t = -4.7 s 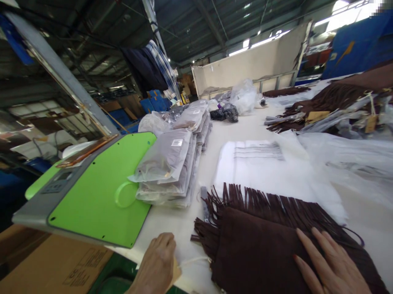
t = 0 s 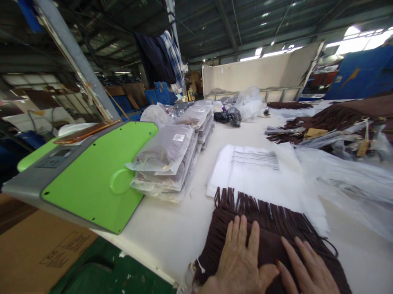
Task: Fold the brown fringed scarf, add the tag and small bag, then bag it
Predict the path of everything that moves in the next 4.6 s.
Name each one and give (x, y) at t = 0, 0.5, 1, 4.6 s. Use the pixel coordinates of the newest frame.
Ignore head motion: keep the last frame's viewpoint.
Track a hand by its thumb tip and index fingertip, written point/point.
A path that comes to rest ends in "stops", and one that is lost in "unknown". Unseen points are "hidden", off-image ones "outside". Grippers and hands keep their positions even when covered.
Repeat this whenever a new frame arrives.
brown fringed scarf: (267, 249) (265, 259) (271, 242) (270, 292)
left hand: (281, 276)/(258, 227) (212, 205)/(211, 203) (232, 197)/(237, 207) (279, 227)/(276, 203)

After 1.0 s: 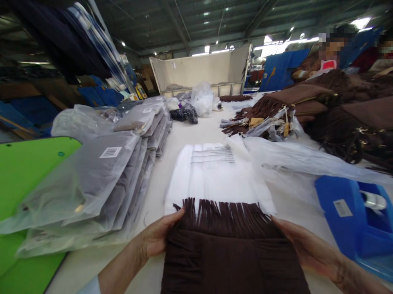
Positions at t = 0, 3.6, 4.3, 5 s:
brown fringed scarf: (230, 253) outside stops
small clear printed bag: hidden (303, 194) (241, 279) (231, 276)
left hand: (188, 212)/(196, 220) (231, 246)/(227, 214) (235, 286)/(229, 281) (197, 265)/(199, 245)
right hand: (268, 222)/(258, 227) (321, 183)/(312, 193) (268, 272)/(267, 271) (256, 282)/(257, 264)

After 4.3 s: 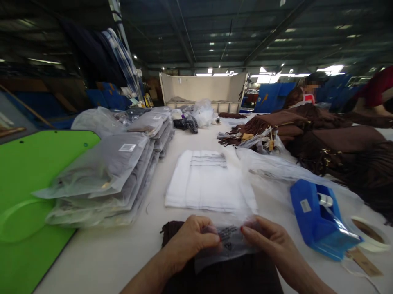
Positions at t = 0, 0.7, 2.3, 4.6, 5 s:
small clear printed bag: (226, 243) (218, 252) (208, 248) stops
left hand: (221, 241)/(217, 241) (192, 241)/(194, 227) outside outside outside
right hand: (243, 230)/(244, 236) (237, 252)/(239, 242) (222, 269)/(213, 241) unknown

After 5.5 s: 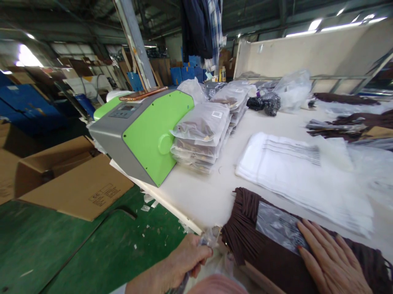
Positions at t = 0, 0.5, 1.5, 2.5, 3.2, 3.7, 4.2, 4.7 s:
brown paper hang tag: hidden hidden (223, 268) (283, 237) (276, 233) (277, 233) (280, 241) (280, 241)
plastic-wrapped strap: (200, 255) (203, 250) hidden hidden (214, 253) (212, 214) (285, 224) (282, 231)
left hand: (213, 253)/(207, 261) (213, 242)/(208, 263) (224, 238)/(233, 238) (270, 243)/(272, 219) (199, 232)/(211, 259) (222, 224)/(218, 226) (259, 225)/(267, 228) (264, 220)/(268, 218)
right hand: (311, 262)/(290, 246) (311, 262)/(293, 249) (302, 251)/(297, 225) (297, 255)/(291, 229) (298, 258)/(286, 232) (295, 256)/(287, 232) (304, 261)/(297, 238) (305, 254)/(306, 227)

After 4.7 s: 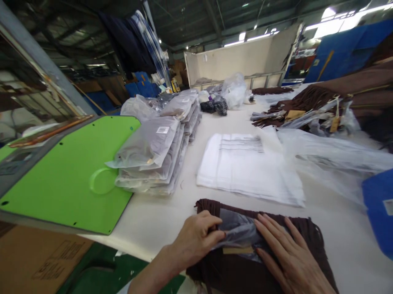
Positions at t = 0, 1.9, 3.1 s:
left hand: (220, 229)/(224, 225) (240, 178)/(239, 178) (200, 176)/(194, 176)
right hand: (258, 249)/(252, 222) (253, 185)/(258, 183) (306, 193)/(307, 192)

